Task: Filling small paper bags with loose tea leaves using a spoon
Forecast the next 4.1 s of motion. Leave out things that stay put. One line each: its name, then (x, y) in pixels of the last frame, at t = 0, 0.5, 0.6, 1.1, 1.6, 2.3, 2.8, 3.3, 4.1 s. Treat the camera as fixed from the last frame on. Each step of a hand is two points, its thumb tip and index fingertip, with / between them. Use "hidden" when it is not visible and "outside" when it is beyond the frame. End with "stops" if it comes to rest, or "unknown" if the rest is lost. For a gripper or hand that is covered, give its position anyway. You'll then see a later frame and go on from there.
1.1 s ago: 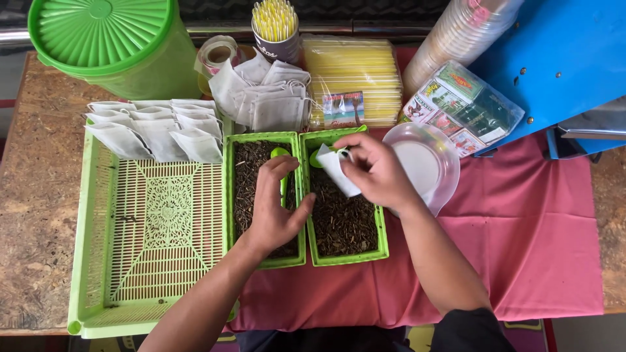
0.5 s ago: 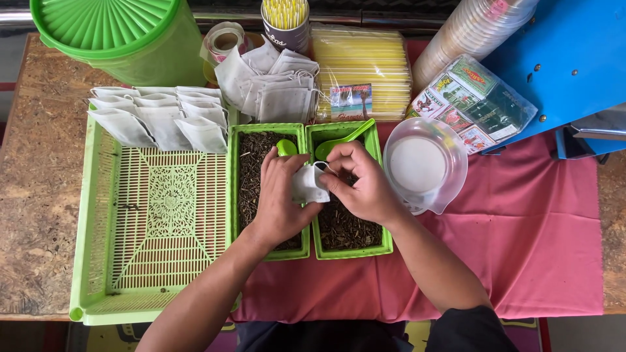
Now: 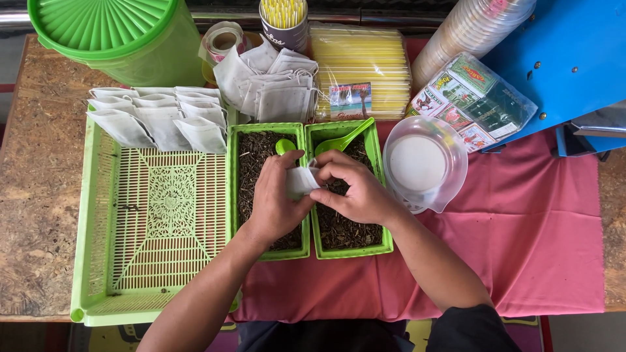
small white paper tea bag: (302, 181) (309, 183) (308, 179) (310, 184) (309, 181) (316, 175) (315, 169) (307, 186) (308, 194)
left hand: (316, 189)/(302, 151) (321, 193)/(308, 154) (319, 191)/(305, 152) (322, 193)/(308, 154) (317, 191)/(302, 151) (318, 197)/(304, 150) (329, 194)/(300, 150) (320, 200)/(306, 161) (322, 199)/(316, 179)
right hand: (311, 191)/(319, 188) (317, 190)/(323, 194) (325, 191)/(301, 166) (317, 194)/(322, 195) (324, 203)/(324, 187) (330, 174)/(337, 182) (327, 172)/(331, 179) (325, 203)/(313, 187) (319, 206)/(308, 204)

